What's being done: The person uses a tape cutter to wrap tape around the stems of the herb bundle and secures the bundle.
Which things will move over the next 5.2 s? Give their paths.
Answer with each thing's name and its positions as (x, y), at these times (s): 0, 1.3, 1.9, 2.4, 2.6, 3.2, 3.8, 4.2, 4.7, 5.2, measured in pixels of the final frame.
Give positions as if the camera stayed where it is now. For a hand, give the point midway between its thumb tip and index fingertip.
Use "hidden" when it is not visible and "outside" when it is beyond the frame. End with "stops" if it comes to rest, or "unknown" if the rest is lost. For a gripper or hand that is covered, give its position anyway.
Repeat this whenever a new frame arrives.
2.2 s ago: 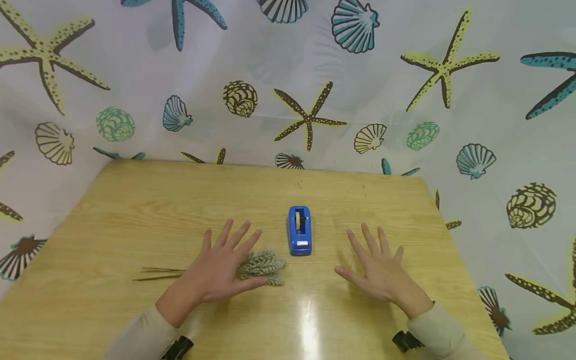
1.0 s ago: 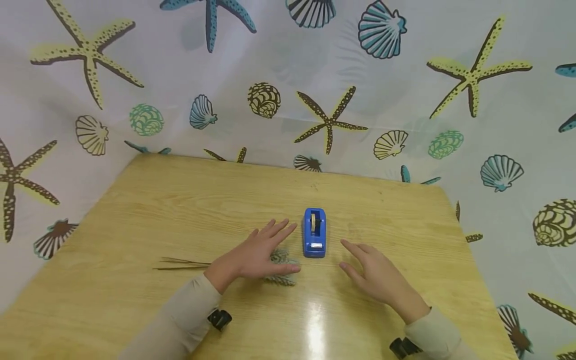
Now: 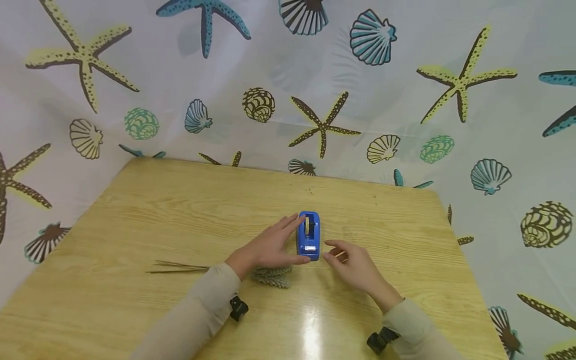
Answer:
strip of clear tape: (309, 242) (308, 241) (308, 242) (307, 241) (308, 241) (308, 243) (309, 246) (309, 250) (309, 254) (310, 256)
right hand: (305, 242) (290, 239) (287, 240) (289, 239) (289, 240) (290, 240) (292, 245) (293, 250) stops

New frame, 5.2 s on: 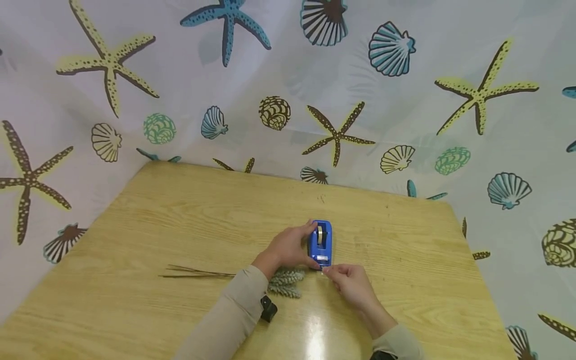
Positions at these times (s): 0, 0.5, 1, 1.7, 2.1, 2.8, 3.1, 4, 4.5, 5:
dried herb bundle: (270, 281) (270, 281) (270, 281) (270, 281) (270, 281) (270, 281) (270, 281) (270, 281) (270, 281) (240, 282)
strip of clear tape: (322, 264) (323, 266) (323, 269) (322, 276) (321, 279) (320, 284) stops
right hand: (305, 261) (306, 265) (306, 267) (304, 274) (304, 277) (301, 283) stops

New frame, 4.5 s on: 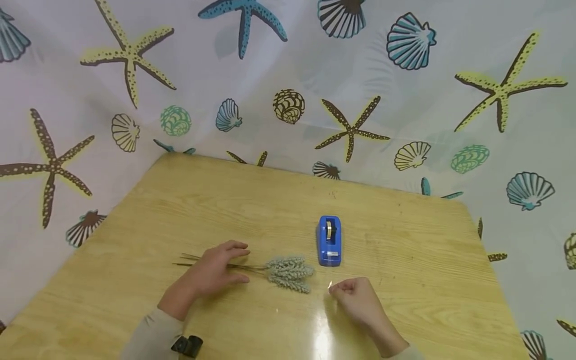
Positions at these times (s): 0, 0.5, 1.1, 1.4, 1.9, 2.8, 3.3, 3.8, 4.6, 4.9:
dried herb bundle: (261, 268) (259, 268) (266, 271) (271, 272) (280, 275) (310, 277) (323, 276) (329, 274) (346, 277) (348, 277)
strip of clear tape: (330, 283) (330, 282) (332, 284) (333, 278) (333, 267) (334, 265) (335, 268) (333, 268) (330, 275) (330, 275)
left hand: (239, 255) (221, 256) (225, 261) (231, 263) (240, 264) (268, 265) (282, 263) (293, 262) (304, 265) (308, 267)
right hand: (311, 278) (310, 278) (313, 279) (315, 277) (315, 268) (316, 267) (314, 267) (313, 270) stops

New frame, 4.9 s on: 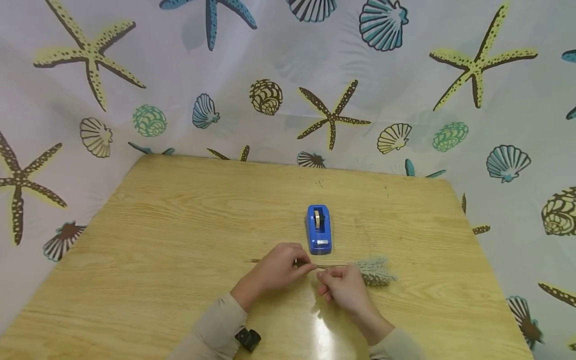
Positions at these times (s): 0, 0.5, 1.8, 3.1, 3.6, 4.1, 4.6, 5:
right hand: (299, 265) (302, 268) (309, 259) stops

